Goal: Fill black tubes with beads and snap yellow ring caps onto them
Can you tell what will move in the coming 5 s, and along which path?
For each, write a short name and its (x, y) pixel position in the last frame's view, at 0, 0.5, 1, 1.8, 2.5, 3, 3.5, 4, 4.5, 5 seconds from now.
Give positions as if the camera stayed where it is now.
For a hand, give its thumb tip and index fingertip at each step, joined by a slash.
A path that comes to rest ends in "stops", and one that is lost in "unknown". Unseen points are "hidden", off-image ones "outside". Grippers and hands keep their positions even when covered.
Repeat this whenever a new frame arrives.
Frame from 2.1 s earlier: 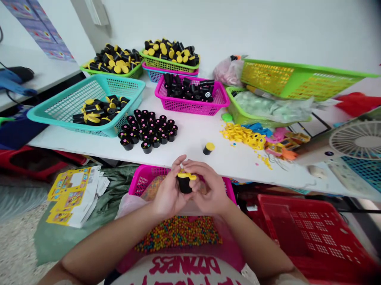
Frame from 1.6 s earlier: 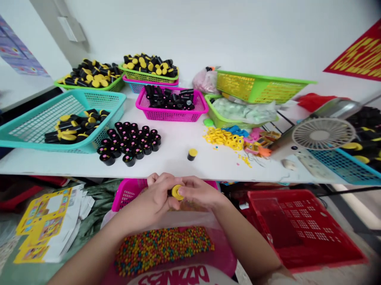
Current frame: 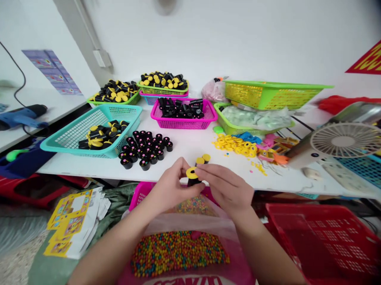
black tube: (193, 180) (185, 188) (181, 191) (187, 186) (192, 166) stops
yellow ring cap: (192, 173) (185, 179) (181, 183) (190, 184) (192, 162) stops
black tube: hidden hidden hidden hidden hidden (169, 142) (185, 164) (180, 183) (182, 190) (187, 196)
yellow ring cap: hidden hidden hidden hidden hidden (228, 143) (200, 165) (187, 179) (183, 183) (188, 191)
left hand: (201, 184)/(189, 176) (184, 180)/(183, 175) (183, 174)/(183, 172) (189, 194)/(197, 182) (196, 168)/(190, 152) (168, 143)/(170, 143) (188, 171)/(188, 158) (188, 187)/(187, 179) (175, 172)/(178, 172) (184, 195)/(184, 187)
right hand: (210, 179)/(195, 172) (204, 189)/(193, 182) (192, 190)/(182, 180) (189, 182)/(178, 180) (228, 149)/(228, 148) (230, 144)/(225, 140) (202, 163)/(191, 158) (189, 177)/(187, 173) (184, 199)/(181, 176) (193, 202)/(190, 190)

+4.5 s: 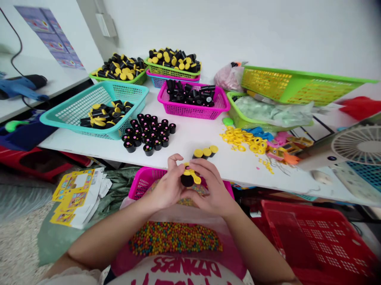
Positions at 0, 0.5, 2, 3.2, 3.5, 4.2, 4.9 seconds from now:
black tube: (187, 180) (194, 186) (193, 153) stops
yellow ring cap: (189, 173) (196, 180) (194, 149) stops
black tube: hidden hidden hidden (188, 183) (189, 181) (194, 181) (187, 157)
yellow ring cap: hidden hidden (242, 143) (192, 174) (191, 174) (196, 178) (187, 153)
left hand: (182, 161)/(184, 161) (191, 185)/(191, 176) (153, 147)/(141, 140) (186, 172)/(185, 169) (189, 165)/(186, 161) (188, 183)/(197, 178) (184, 157)/(183, 144)
right hand: (189, 188)/(189, 165) (201, 193)/(200, 181) (242, 145)/(242, 144) (199, 192)/(195, 181) (194, 185)/(192, 171) (190, 181)/(176, 177) (227, 142)/(226, 138)

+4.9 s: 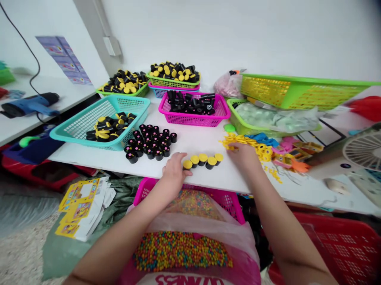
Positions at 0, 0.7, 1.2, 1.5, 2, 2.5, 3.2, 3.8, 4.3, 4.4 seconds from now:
black tube: hidden (170, 153) (174, 191) (179, 193) (188, 201) (189, 201) (178, 177) (182, 172) stops
yellow ring cap: (229, 145) (213, 155) (183, 192) (186, 193) (187, 192) (187, 190) (185, 177) (183, 168) stops
black tube: hidden hidden hidden hidden hidden hidden hidden hidden (167, 163) (176, 177)
yellow ring cap: hidden hidden hidden hidden hidden hidden hidden (221, 143) (207, 142) (184, 165)
left hand: (185, 167)/(184, 154) (174, 155)/(165, 151) (188, 206)/(183, 188) (182, 202)/(184, 185) (184, 179)/(185, 180) (188, 177)/(189, 180) (186, 184)/(185, 172) (170, 161)/(162, 150) (171, 168)/(168, 160) (183, 182)/(175, 172)
right hand: (230, 150)/(228, 146) (215, 163)/(212, 155) (203, 201)/(187, 194) (205, 202)/(189, 196) (189, 209)/(186, 185) (195, 204)/(187, 184) (201, 169)/(199, 152) (223, 143)/(222, 143) (214, 146)/(216, 142) (205, 166)/(200, 165)

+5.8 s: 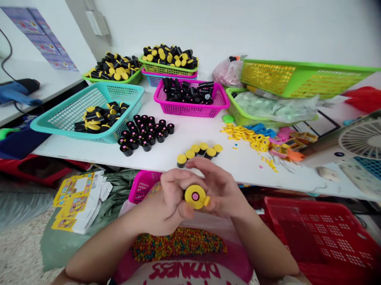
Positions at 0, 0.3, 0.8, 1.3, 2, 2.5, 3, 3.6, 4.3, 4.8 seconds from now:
black tube: (190, 196) (191, 190) (172, 163) (176, 161) stops
yellow ring cap: (195, 196) (197, 191) (172, 159) (177, 156) stops
black tube: hidden hidden hidden hidden (175, 170) (178, 190) (192, 205) (194, 216) (188, 199) (168, 166)
yellow ring cap: hidden hidden hidden (241, 131) (184, 172) (178, 186) (192, 195) (194, 207) (193, 197) (168, 161)
left hand: (194, 208)/(197, 184) (196, 198)/(200, 182) (173, 164)/(169, 146) (154, 149)/(142, 140) (183, 175)/(170, 163) (180, 183)/(188, 187) (182, 183)/(183, 175) (186, 193)/(186, 179) (185, 200)/(200, 202) (171, 166)/(162, 145)
right hand: (206, 211)/(195, 172) (192, 197)/(182, 177) (233, 133)/(233, 131) (243, 128)/(239, 128) (193, 167)/(192, 163) (181, 201)/(187, 184) (198, 204)/(195, 189) (205, 220)/(196, 200) (188, 205)/(177, 184) (241, 137)/(234, 135)

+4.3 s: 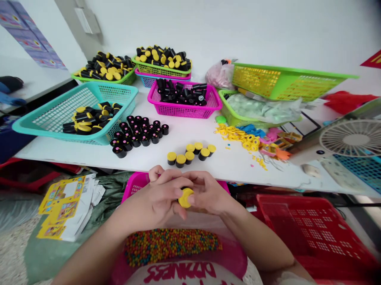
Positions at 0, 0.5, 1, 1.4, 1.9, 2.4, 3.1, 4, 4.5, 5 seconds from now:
black tube: (182, 199) (161, 165) (170, 160) stops
yellow ring cap: (186, 197) (161, 161) (170, 155) stops
black tube: hidden hidden hidden (154, 143) (174, 185) (178, 199) (182, 195) (157, 165) (167, 162) (167, 162)
yellow ring cap: hidden hidden (241, 132) (224, 142) (184, 184) (178, 187) (187, 195) (157, 161) (167, 156) (167, 156)
yellow ring cap: hidden hidden hidden hidden hidden hidden hidden hidden (236, 134) (224, 138)
left hand: (179, 200)/(194, 201) (166, 167)/(157, 146) (155, 141)/(147, 132) (156, 144)/(151, 138) (182, 193)/(182, 176) (173, 178)/(174, 166) (182, 203)/(183, 183) (161, 165)/(151, 145) (145, 142)/(138, 137) (146, 144)/(145, 143)
right hand: (182, 205)/(172, 184) (233, 138)/(227, 136) (241, 130)/(237, 130) (228, 138)/(220, 139) (190, 177)/(193, 175) (177, 215)/(177, 186) (199, 213)/(192, 167) (233, 135)/(229, 135) (230, 135)/(230, 134) (221, 139)/(224, 137)

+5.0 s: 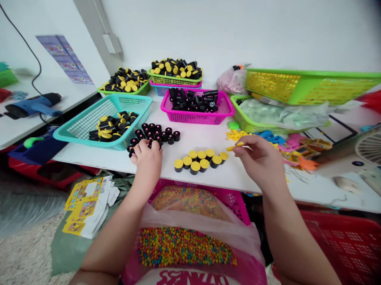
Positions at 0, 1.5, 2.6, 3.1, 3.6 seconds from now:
black tube: (150, 145) (189, 208) (193, 201) (172, 172) (178, 167)
yellow ring cap: (237, 146) (189, 202) (197, 201) (171, 167) (177, 162)
right hand: (234, 147)/(237, 145) (193, 215)/(187, 209) (192, 213)/(180, 185) (236, 136)/(237, 131) (240, 135)/(237, 132)

